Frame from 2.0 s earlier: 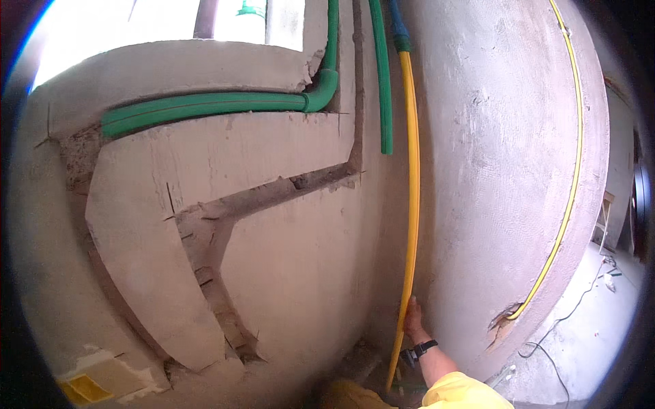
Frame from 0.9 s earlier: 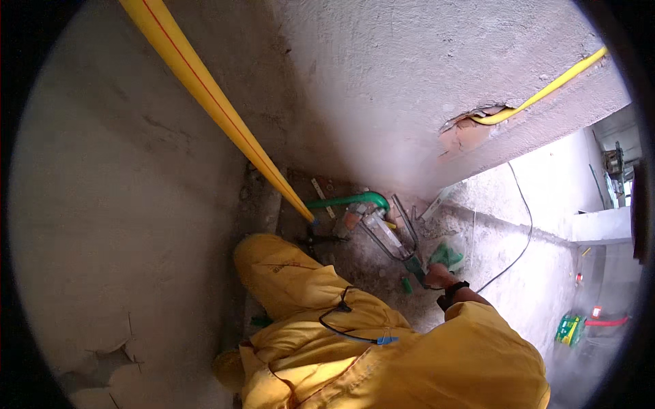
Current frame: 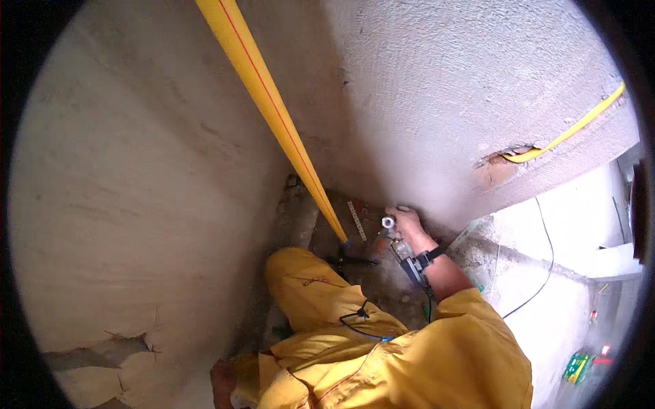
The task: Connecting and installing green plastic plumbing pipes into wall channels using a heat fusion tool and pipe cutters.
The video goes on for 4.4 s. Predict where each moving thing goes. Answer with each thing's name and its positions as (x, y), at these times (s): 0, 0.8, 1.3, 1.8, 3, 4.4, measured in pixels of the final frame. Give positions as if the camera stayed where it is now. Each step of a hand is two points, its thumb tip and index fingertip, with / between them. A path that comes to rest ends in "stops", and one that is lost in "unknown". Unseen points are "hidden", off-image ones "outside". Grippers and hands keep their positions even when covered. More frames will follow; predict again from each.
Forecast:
short green pipe with elbow fitting: (390, 221) (251, 321) (226, 360) (280, 334) (125, 282) (126, 160)
green heat fusion welding tool: (404, 256) (404, 256) (431, 268) (512, 283) hidden hidden
left hand: (233, 370)/(231, 366) (284, 293)/(277, 285) (252, 358)/(247, 349) (282, 328)/(272, 318) (155, 188)/(139, 172) (124, 49)/(116, 39)
right hand: (388, 210)/(388, 212) (321, 329)/(303, 311) (431, 296)/(438, 290) (495, 316)/(495, 317) unknown

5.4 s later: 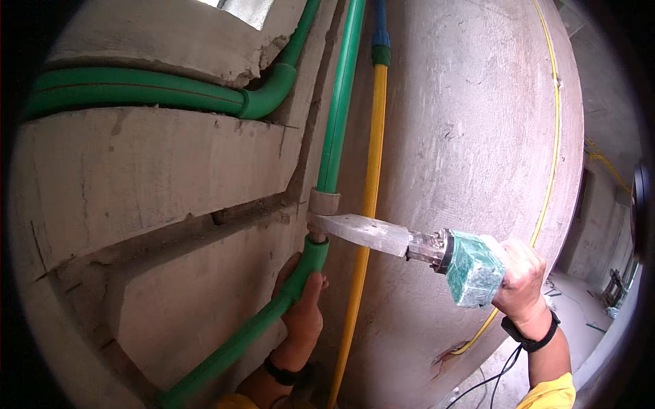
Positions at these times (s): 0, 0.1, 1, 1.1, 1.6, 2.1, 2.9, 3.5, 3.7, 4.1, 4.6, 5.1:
short green pipe with elbow fitting: (256, 327) (261, 337) (259, 356) (254, 349) (256, 348) (255, 352) (251, 337) (281, 373) (248, 366) (207, 337) (305, 74) (314, 66)
green heat fusion welding tool: (432, 249) (442, 259) (458, 283) (462, 280) (478, 281) (475, 267) (467, 261) (499, 258) (471, 263) (428, 252) (430, 250) (434, 249)
left hand: (315, 274)/(299, 255) (318, 285)/(301, 262) (302, 318)/(286, 282) (317, 305)/(302, 272) (336, 297)/(325, 262) (324, 296)/(313, 263) (325, 275)/(326, 249) (325, 334)/(319, 307) (302, 322)/(298, 306) (288, 291)/(279, 269) (369, 140)/(358, 141) (369, 134)/(361, 136)
right hand: (488, 266)/(487, 239) (494, 274)/(498, 246) (504, 303)/(514, 274) (509, 298)/(520, 269) (524, 298)/(536, 269) (538, 283)/(545, 251) (543, 280)/(550, 248) (537, 285)/(544, 272) (519, 282)/(523, 270) (495, 261)/(495, 255) stops

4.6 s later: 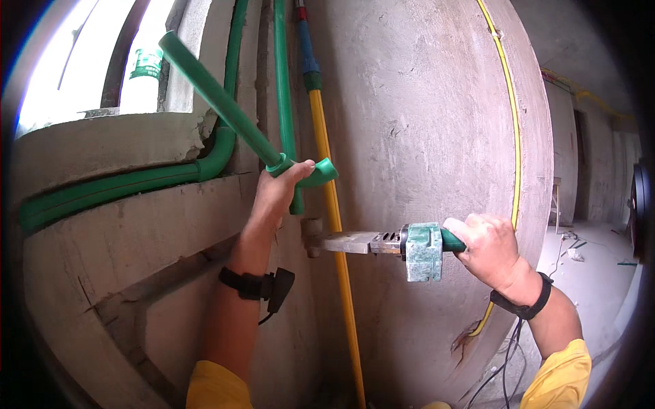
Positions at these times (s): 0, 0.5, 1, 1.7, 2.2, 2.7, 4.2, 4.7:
short green pipe with elbow fitting: (244, 125) (246, 118) (241, 116) (246, 357) (242, 341) (251, 343) (256, 347) (279, 348)
green heat fusion welding tool: (394, 243) (398, 242) (404, 245) (406, 241) (406, 245) (410, 243) (397, 247) (400, 245)
left hand: (310, 163)/(306, 165) (305, 159)/(305, 160) (304, 156)/(301, 158) (292, 304)/(278, 294) (303, 283)/(288, 274) (306, 281)/(288, 270) (310, 276)/(294, 267) (330, 319)/(318, 280)
right hand: (460, 239)/(456, 231) (462, 239)/(460, 231) (468, 241)/(465, 233) (468, 234)/(468, 226) (461, 238)/(470, 222) (464, 237)/(475, 221) (492, 263)/(478, 219) (478, 252)/(476, 215)

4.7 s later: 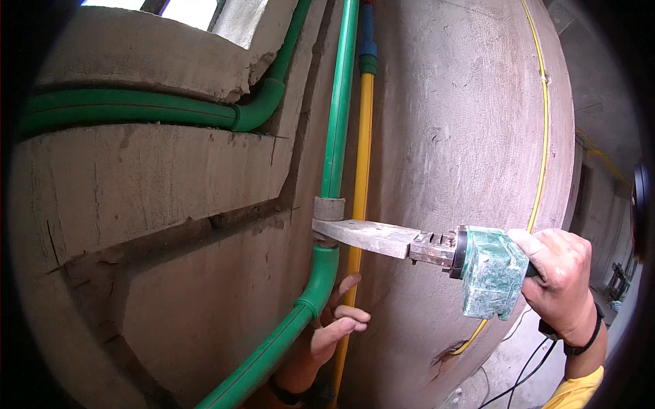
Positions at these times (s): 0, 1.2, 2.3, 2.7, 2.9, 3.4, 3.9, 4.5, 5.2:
short green pipe with elbow fitting: (278, 340) (293, 319) (307, 333) (297, 331) (294, 328) (291, 327) (284, 322) stops
green heat fusion welding tool: (440, 251) (431, 253) (427, 249) (432, 247) (436, 248) (441, 238) (435, 231) (437, 242) (425, 243)
left hand: (342, 316)/(334, 272) (319, 256)/(336, 269) (317, 259)/(335, 254) (314, 256)/(336, 259) (315, 256)/(336, 260) (316, 255)/(336, 260) (311, 256)/(329, 260) (313, 253)/(331, 249) (311, 252)/(330, 254)
right hand: (510, 270)/(520, 236) (505, 289)/(510, 246) (518, 293)/(517, 241) (512, 282)/(511, 240) (508, 280)/(507, 242) (499, 262)/(499, 227) (487, 248)/(487, 221) (500, 271)/(504, 236) (505, 286)/(505, 248)

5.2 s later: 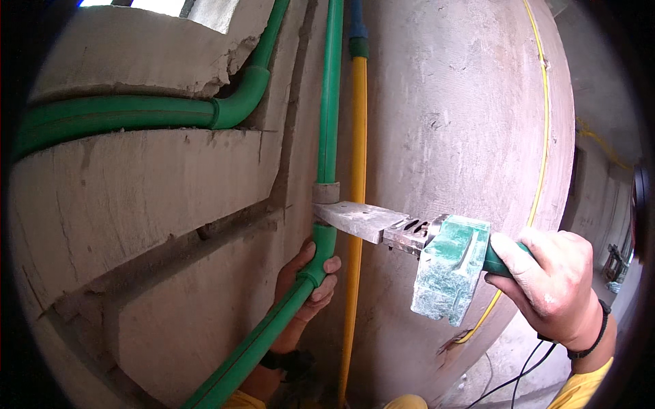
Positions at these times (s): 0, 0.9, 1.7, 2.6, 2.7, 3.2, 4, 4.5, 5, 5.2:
short green pipe with elbow fitting: (278, 317) (290, 314) (275, 315) (274, 319) (279, 321) (278, 324) (253, 306) (248, 297) (243, 298) (233, 309)
green heat fusion welding tool: (420, 237) (418, 242) (418, 232) (413, 233) (412, 234) (401, 237) (412, 227) (411, 224) (411, 232) (403, 233)
left hand: (307, 246)/(325, 247) (311, 242)/(328, 233) (304, 246)/(325, 245) (305, 244)/(322, 246) (307, 243)/(325, 241) (305, 241)/(325, 244) (294, 239)/(309, 258) (291, 236)/(304, 255) (291, 233)/(311, 241) (290, 237)/(307, 248)
right hand: (505, 283)/(505, 244) (502, 285)/(502, 245) (499, 267)/(499, 225) (498, 273)/(496, 231) (498, 275)/(497, 232) (496, 285)/(493, 243) (475, 250)/(475, 220) (463, 244)/(464, 217) (488, 267)/(492, 236) (494, 272)/(498, 242)

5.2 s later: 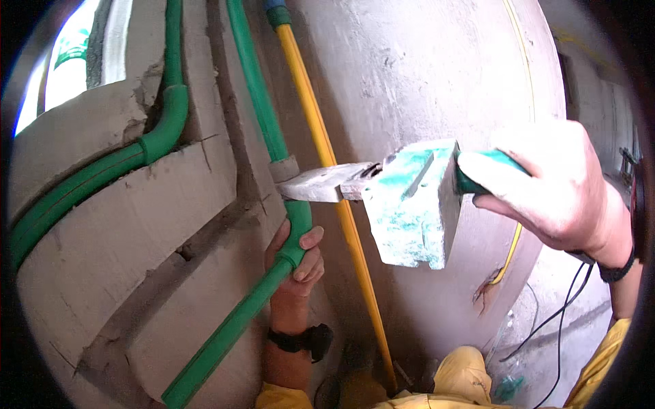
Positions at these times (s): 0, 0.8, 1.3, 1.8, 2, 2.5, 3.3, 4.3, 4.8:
short green pipe with elbow fitting: (246, 310) (280, 301) (282, 305) (286, 307) (291, 304) (287, 298) (275, 303) (255, 301) (258, 304)
green heat fusion welding tool: (370, 184) (385, 186) (385, 188) (389, 188) (394, 183) (394, 184) (387, 184) (389, 179) (391, 179)
left hand: (281, 224)/(298, 230) (291, 224)/(308, 222) (291, 224)/(308, 216) (290, 223)/(306, 216) (291, 222)/(304, 210) (286, 223)/(300, 207) (284, 222)/(304, 230) (278, 218)/(298, 235) (280, 219)/(298, 237)
right hand: (498, 201)/(488, 163) (488, 205)/(470, 169) (490, 204)/(472, 168) (487, 209)/(471, 168) (490, 201)/(473, 163) (481, 199)/(468, 163) (481, 206)/(469, 168) (489, 198)/(474, 159) (476, 189)/(465, 159)

